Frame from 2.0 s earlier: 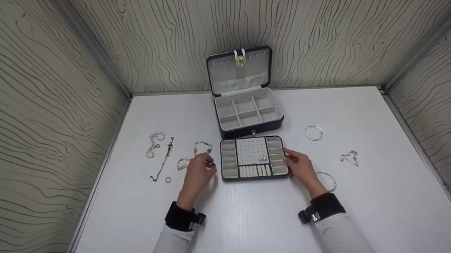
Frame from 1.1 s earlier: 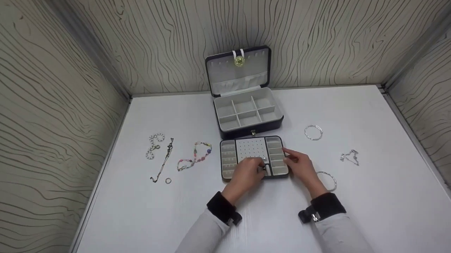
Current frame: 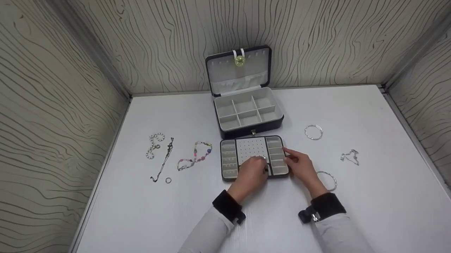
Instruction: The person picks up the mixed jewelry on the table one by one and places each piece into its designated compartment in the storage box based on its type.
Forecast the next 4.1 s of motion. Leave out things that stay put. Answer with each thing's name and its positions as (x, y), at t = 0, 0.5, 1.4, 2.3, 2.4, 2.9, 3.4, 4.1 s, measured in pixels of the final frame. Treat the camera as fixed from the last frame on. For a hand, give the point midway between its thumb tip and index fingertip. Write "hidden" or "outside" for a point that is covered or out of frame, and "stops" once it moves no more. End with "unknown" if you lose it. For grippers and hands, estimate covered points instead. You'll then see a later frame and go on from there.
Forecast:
left hand: (269, 177) (270, 177) (268, 179) (213, 167) (203, 169) (172, 183) (174, 186) (174, 187)

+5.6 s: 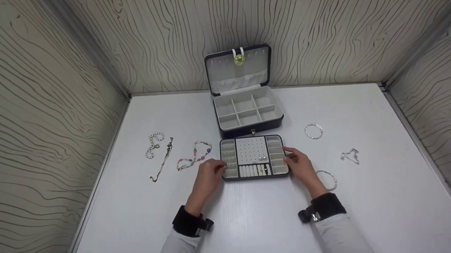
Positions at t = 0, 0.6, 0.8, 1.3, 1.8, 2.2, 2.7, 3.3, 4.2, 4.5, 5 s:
small gold ring: (225, 166) (247, 169) (251, 169) (254, 168) (253, 169) (245, 173) (230, 180) (205, 192) stops
jewelry organizer tray: (254, 157) (254, 157) (254, 157) (254, 157) (254, 157) (254, 157) (254, 157) (254, 157) (248, 165) (239, 174) (221, 179)
left hand: (231, 173) (251, 174) (256, 175) (260, 174) (259, 175) (259, 178) (255, 181) (231, 162) (222, 177) (212, 184) (195, 191)
right hand: (289, 158) (289, 159) (289, 158) (289, 159) (290, 159) (289, 158) (290, 158) (290, 159) (285, 169) (277, 178) (259, 183)

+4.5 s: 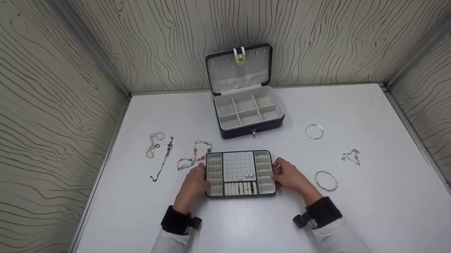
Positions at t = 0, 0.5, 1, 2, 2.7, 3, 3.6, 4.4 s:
jewelry organizer tray: (240, 174) (222, 179) (208, 180) (201, 177) stops
left hand: (212, 184) (196, 191) (183, 191) (177, 188) (194, 163) (207, 149) (227, 135) (229, 135)
right hand: (278, 178) (259, 183) (245, 183) (239, 184) (258, 167) (275, 140) (278, 129) (282, 135)

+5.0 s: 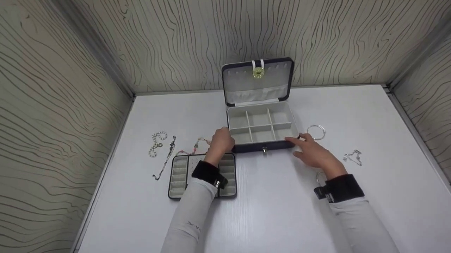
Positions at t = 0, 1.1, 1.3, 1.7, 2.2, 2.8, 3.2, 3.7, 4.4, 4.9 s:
navy jewelry box with lid: (261, 122) (272, 137) (272, 138) (272, 139) (272, 139) (271, 144) stops
silver bangle: (316, 132) (316, 132) (316, 132) (316, 132) (316, 132) (316, 132) (316, 132) (315, 132) (315, 137) (320, 142)
left hand: (235, 144) (244, 162) (244, 162) (243, 160) (243, 163) (242, 169) (241, 157) (241, 151) stops
right hand: (295, 151) (305, 170) (305, 171) (305, 171) (305, 173) (307, 174) (322, 146) (318, 141) (317, 149) (319, 150)

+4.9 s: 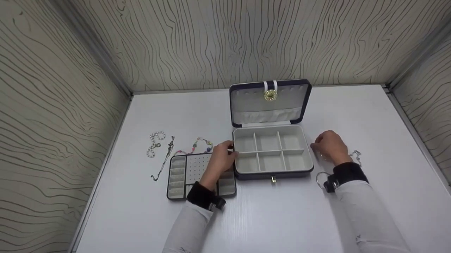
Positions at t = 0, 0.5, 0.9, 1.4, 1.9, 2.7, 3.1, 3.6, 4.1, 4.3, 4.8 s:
silver bangle: (320, 143) (324, 148) (325, 149) (320, 142) (300, 135) (288, 142) (286, 142) (286, 143) stops
right hand: (318, 150) (324, 155) (327, 156) (320, 143) (300, 136) (288, 144) (288, 145) (289, 146) (289, 142) (297, 142) (323, 163)

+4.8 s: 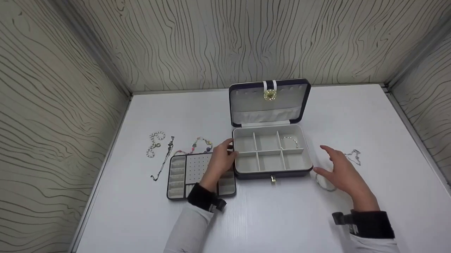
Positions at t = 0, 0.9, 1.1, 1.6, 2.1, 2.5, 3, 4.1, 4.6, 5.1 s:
silver bangle: (326, 181) (325, 181) (325, 181) (327, 181) (327, 182) (331, 169) (308, 153) (293, 160) (291, 161) (290, 162)
right hand: (322, 163) (323, 185) (324, 185) (327, 184) (326, 185) (330, 172) (309, 156) (295, 164) stops

